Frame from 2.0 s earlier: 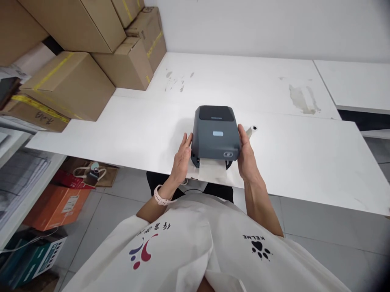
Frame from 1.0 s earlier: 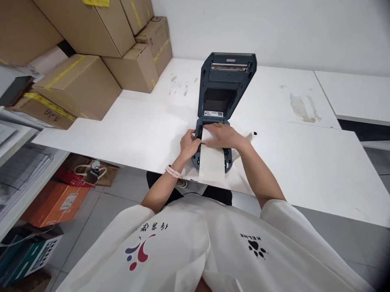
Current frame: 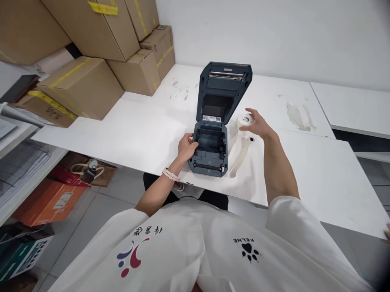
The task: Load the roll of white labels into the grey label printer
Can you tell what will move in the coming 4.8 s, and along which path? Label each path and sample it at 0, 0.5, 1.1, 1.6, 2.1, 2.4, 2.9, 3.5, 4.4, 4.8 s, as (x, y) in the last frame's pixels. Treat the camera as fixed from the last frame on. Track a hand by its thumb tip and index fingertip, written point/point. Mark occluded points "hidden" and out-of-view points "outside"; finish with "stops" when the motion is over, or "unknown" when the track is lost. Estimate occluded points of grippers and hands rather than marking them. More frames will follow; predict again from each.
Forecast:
grey label printer: (213, 130) (212, 129) (213, 129) (212, 129) (213, 129) (212, 130) (211, 138) (211, 147) stops
small white label roll: (250, 140) (248, 140) (206, 143) stops
left hand: (195, 144)/(195, 136) (196, 144)/(195, 136) (196, 144)/(195, 136) (201, 144)/(197, 134) (203, 143)/(196, 134) (205, 161)/(192, 145) (188, 158)/(186, 149) (201, 154)/(192, 140) (198, 174)/(199, 186) (192, 158)/(190, 145)
right hand: (239, 129)/(245, 109) (245, 145)/(243, 141) (208, 143)/(204, 138) (201, 179)/(197, 161) (199, 179)/(198, 162) (218, 163)/(216, 145) (273, 100)/(234, 103) (226, 153)/(230, 141) (215, 161)/(212, 153) (208, 167)/(209, 154)

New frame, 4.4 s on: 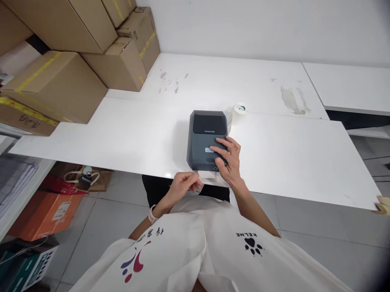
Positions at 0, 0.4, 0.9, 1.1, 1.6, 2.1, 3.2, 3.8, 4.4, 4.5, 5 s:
grey label printer: (208, 141) (207, 140) (210, 136) (209, 126) (208, 122) (208, 122) (209, 122) (208, 122) (208, 120) (208, 120) (207, 123)
large white label roll: (238, 114) (238, 114) (238, 114) (238, 114) (238, 114) (238, 114) (245, 111) (205, 134) stops
small white label roll: (205, 139) (205, 139) (205, 139) (205, 139) (204, 137) (241, 141) hidden (247, 136) stops
left hand: (198, 172)/(200, 184) (189, 157)/(186, 143) (192, 133)/(186, 118) (198, 137)/(190, 122) (194, 141)/(188, 120) (192, 141)/(188, 120) (191, 142)/(184, 120) (192, 142)/(185, 120) (191, 141)/(187, 121) (191, 140)/(187, 121) (202, 158)/(187, 142)
right hand: (215, 157)/(210, 149) (207, 163)/(207, 150) (235, 133)/(252, 96) (238, 78)/(254, 41) (207, 135)/(200, 133) (239, 146)/(227, 136) (239, 113)/(230, 111) (202, 142)/(200, 129) (195, 175)/(191, 153) (194, 176)/(191, 153) (252, 73)/(249, 58)

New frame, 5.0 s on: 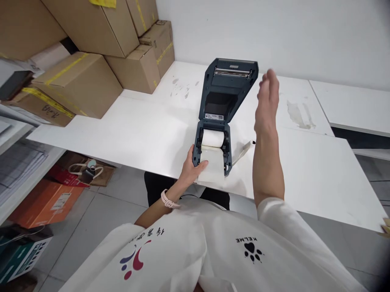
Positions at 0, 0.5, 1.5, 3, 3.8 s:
grey label printer: (216, 127) (216, 144) (216, 144) (216, 130) (217, 127)
left hand: (208, 160)/(194, 144) (187, 150)/(186, 141) (205, 174)/(199, 183) (203, 142)/(197, 127) (198, 142)/(198, 136)
right hand: (263, 85)/(260, 71) (242, 139)/(227, 131) (224, 153)/(236, 139) (243, 109)/(264, 86) (209, 148)/(205, 126)

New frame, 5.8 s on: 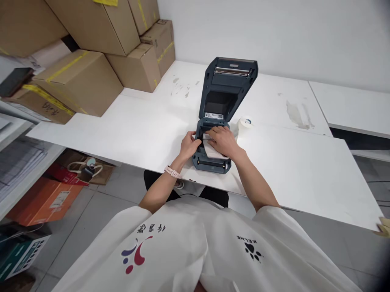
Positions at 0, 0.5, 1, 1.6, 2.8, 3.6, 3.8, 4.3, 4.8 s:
grey label printer: (215, 126) (215, 126) (215, 126) (215, 126) (214, 142) (214, 146) (214, 144) (215, 145) (218, 132)
left hand: (199, 142)/(197, 135) (204, 141)/(199, 131) (204, 141)/(199, 131) (206, 141)/(197, 132) (204, 151)/(193, 137) (212, 173)/(208, 185) (211, 175)/(209, 184) (186, 157)/(190, 159) (202, 143)/(196, 135)
right hand: (210, 141)/(207, 136) (201, 178)/(205, 158) (208, 175)/(204, 160) (205, 180)/(203, 159) (222, 149)/(231, 131) (226, 158)/(219, 154) (221, 159)/(215, 152) (217, 165)/(220, 151) (251, 97)/(267, 64)

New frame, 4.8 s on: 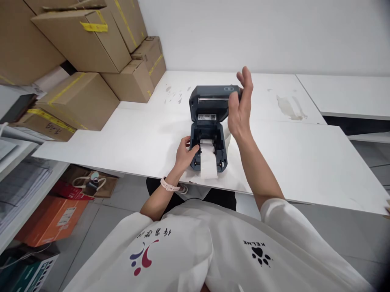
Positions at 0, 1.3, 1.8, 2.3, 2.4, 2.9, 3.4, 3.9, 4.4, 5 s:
grey label printer: (210, 131) (208, 125) (208, 126) (209, 124) (208, 122) (207, 124) (208, 124) (208, 127) (209, 140) (208, 143)
large white label roll: (237, 123) (237, 123) (238, 123) (220, 124) (207, 135) (205, 140) (207, 138) stops
small white label roll: (207, 143) (249, 139) (245, 139) stops
left hand: (197, 144)/(191, 137) (193, 143)/(191, 128) (193, 143)/(189, 127) (192, 143)/(189, 128) (192, 144)/(190, 128) (191, 143)/(191, 128) (193, 141)/(193, 129) (205, 158)/(189, 144) (184, 152)/(180, 144) (202, 156)/(192, 144)
right hand: (232, 96)/(242, 65) (247, 144)/(247, 137) (239, 132)/(240, 117) (218, 136)/(212, 122) (210, 145)/(202, 132) (201, 147)/(196, 136) (199, 168)/(194, 156) (239, 84)/(238, 71) (237, 134)/(213, 128) (216, 153)/(226, 140)

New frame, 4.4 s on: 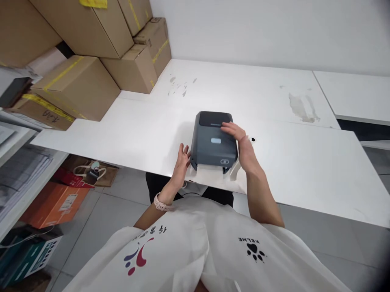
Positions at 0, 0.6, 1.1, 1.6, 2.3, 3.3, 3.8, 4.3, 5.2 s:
grey label printer: (214, 141) (213, 143) (213, 143) (213, 142) (213, 143) (214, 126) stops
large white label roll: (211, 137) (211, 137) (211, 137) (211, 137) (211, 137) (211, 137) (212, 139) (254, 116) (247, 122)
small white label roll: (252, 140) (252, 140) (252, 140) (252, 140) (252, 140) (252, 140) (252, 140) (252, 140) (251, 132)
left hand: (186, 151)/(182, 141) (205, 157)/(195, 142) (201, 174)/(197, 175) (199, 175)/(194, 186) (188, 158)/(192, 144) (197, 142)/(196, 131) stops
right hand: (246, 137)/(219, 128) (220, 155)/(231, 141) (220, 156)/(228, 142) (216, 150)/(232, 135) (231, 157)/(234, 143) (239, 90)/(259, 60) (208, 148)/(199, 122) (247, 124)/(253, 99) (246, 140)/(237, 126)

